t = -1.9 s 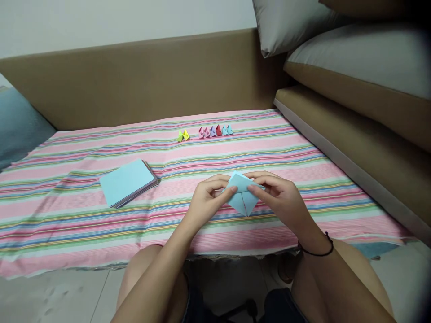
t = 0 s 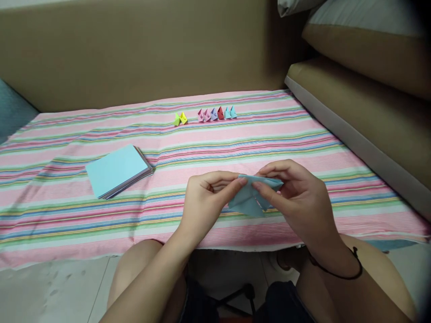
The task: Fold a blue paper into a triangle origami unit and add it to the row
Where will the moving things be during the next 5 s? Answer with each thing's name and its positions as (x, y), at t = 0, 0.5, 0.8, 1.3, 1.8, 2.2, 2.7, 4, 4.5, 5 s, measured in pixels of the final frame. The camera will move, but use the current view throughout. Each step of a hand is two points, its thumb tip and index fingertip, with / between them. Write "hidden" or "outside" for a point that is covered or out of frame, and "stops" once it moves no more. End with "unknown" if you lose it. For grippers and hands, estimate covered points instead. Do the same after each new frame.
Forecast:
light blue folded origami paper: (253, 195) (253, 196) (246, 190) (244, 189) (244, 190) (242, 187) (245, 188) (244, 191) (237, 176) (242, 183)
left hand: (248, 181)/(246, 180) (243, 178)/(245, 179) (238, 174)/(238, 176) (236, 171)/(236, 174) (235, 171)/(235, 175) (233, 169)/(233, 173) (236, 172)/(236, 173) (237, 171)/(237, 173) (226, 164)/(225, 166) (234, 169)/(233, 171)
right hand: (256, 184)/(261, 174) (254, 184)/(259, 173) (244, 185)/(252, 191) (249, 175)/(258, 191) (261, 167)/(263, 192) (254, 175)/(258, 189) (252, 185)/(253, 161) (262, 172)/(257, 188) (251, 175)/(239, 173) (239, 181)/(236, 181)

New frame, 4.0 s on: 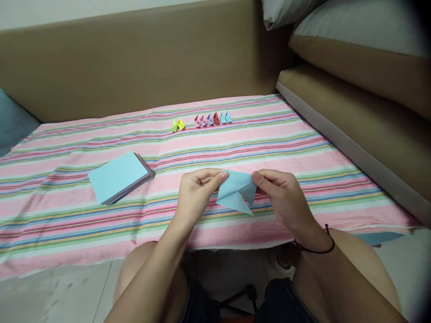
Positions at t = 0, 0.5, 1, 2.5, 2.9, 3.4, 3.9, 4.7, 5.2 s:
light blue folded origami paper: (236, 191) (231, 178) (235, 184) (234, 180) (231, 176) (225, 160) (228, 158) stops
left hand: (229, 174)/(230, 175) (220, 168)/(220, 169) (228, 172)/(227, 174) (222, 169)/(223, 171) (216, 167)/(218, 168) (214, 165)/(212, 169) (222, 169)/(218, 173) (228, 171)/(222, 176) (226, 170)/(221, 175)
right hand: (252, 174)/(249, 188) (242, 177)/(232, 175) (233, 183)/(230, 183) (221, 194)/(219, 184) (218, 195)/(216, 194) (230, 182)/(230, 181) (244, 172)/(244, 166) (252, 169)/(251, 163) (251, 168)/(254, 168)

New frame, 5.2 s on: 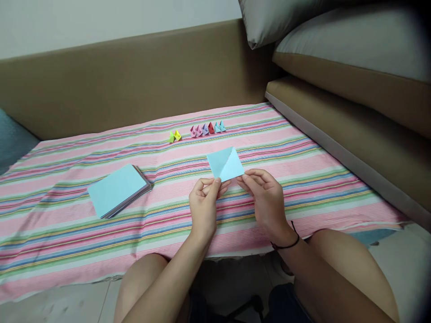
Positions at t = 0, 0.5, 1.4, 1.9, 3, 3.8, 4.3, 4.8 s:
light blue folded origami paper: (226, 165) (225, 165) (225, 166) (226, 168) (229, 182) (234, 184) (228, 179) (230, 189)
left hand: (221, 178)/(217, 183) (220, 178)/(215, 183) (219, 177)/(214, 181) (218, 176)/(214, 180) (223, 179)/(217, 195) (232, 185)/(224, 194) (227, 181)/(224, 181) (229, 192)/(227, 196)
right hand: (245, 175)/(247, 175) (243, 172)/(237, 177) (243, 174)/(237, 182) (240, 175)/(233, 182) (235, 189)/(238, 194) (237, 185)/(238, 190) (238, 183)/(236, 182) (237, 190)/(239, 194)

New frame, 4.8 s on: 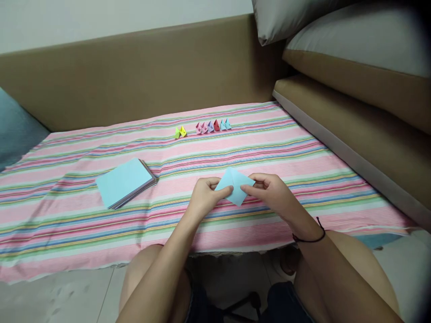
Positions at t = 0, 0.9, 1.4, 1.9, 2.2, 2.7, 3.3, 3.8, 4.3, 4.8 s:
light blue folded origami paper: (235, 186) (245, 174) (235, 181) (230, 185) (229, 184) (230, 189) (231, 185) (231, 193) (231, 196) (229, 198)
left hand: (234, 188)/(231, 192) (222, 182)/(220, 183) (237, 188)/(230, 187) (230, 177)/(224, 170) (229, 181)/(229, 175) (231, 182)/(240, 181) (240, 186)/(231, 167) (237, 181)/(235, 182) (237, 180)/(233, 181) (241, 187)/(233, 188)
right hand: (242, 187)/(243, 190) (250, 176)/(251, 179) (240, 184)/(240, 179) (237, 188)/(247, 175) (244, 184)/(234, 180) (242, 186)/(243, 186) (243, 185)/(250, 188) (241, 190)/(249, 192) (241, 192)/(249, 195) (241, 192)/(247, 196)

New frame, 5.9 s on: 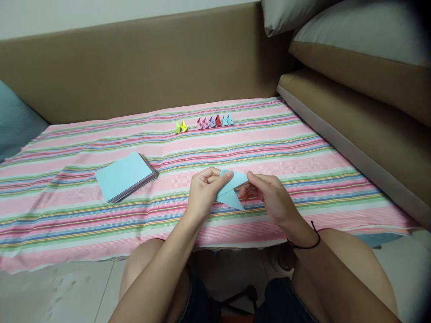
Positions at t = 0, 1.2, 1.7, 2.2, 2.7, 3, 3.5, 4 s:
light blue folded origami paper: (231, 188) (234, 190) (233, 192) (239, 177) (223, 184) (223, 181) (228, 182) (229, 180)
left hand: (233, 173)/(226, 183) (227, 170)/(221, 185) (229, 171)/(223, 185) (224, 166)/(221, 165) (230, 171)/(222, 187) (228, 171)/(227, 178) (232, 177)/(238, 178) (242, 190)/(238, 179)
right hand: (247, 172)/(242, 193) (236, 183)/(249, 195) (247, 171)/(259, 190) (241, 176)/(248, 182) (240, 191)/(222, 186) (247, 191)/(225, 183) (243, 186)/(236, 189) (240, 184)/(244, 183)

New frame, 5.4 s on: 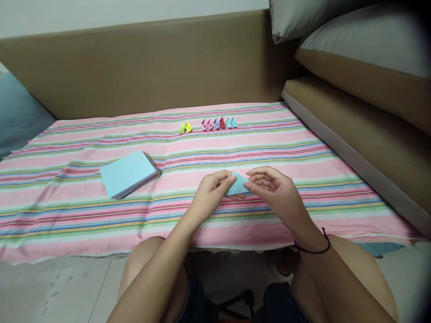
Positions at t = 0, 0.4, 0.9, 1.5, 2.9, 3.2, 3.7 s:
light blue folded origami paper: (238, 185) (239, 186) (239, 188) (237, 181) (236, 181) (235, 182) (227, 187)
left hand: (241, 177)/(243, 184) (241, 178)/(245, 185) (243, 180)/(243, 190) (235, 173)/(231, 189) (232, 171)/(222, 190) (233, 172)/(226, 190) (229, 177)/(223, 191)
right hand: (245, 185)/(249, 177) (246, 183)/(248, 183) (245, 183)/(246, 184) (238, 186)/(241, 183) (257, 170)/(249, 189) (237, 179)/(241, 199) (239, 175)/(242, 195)

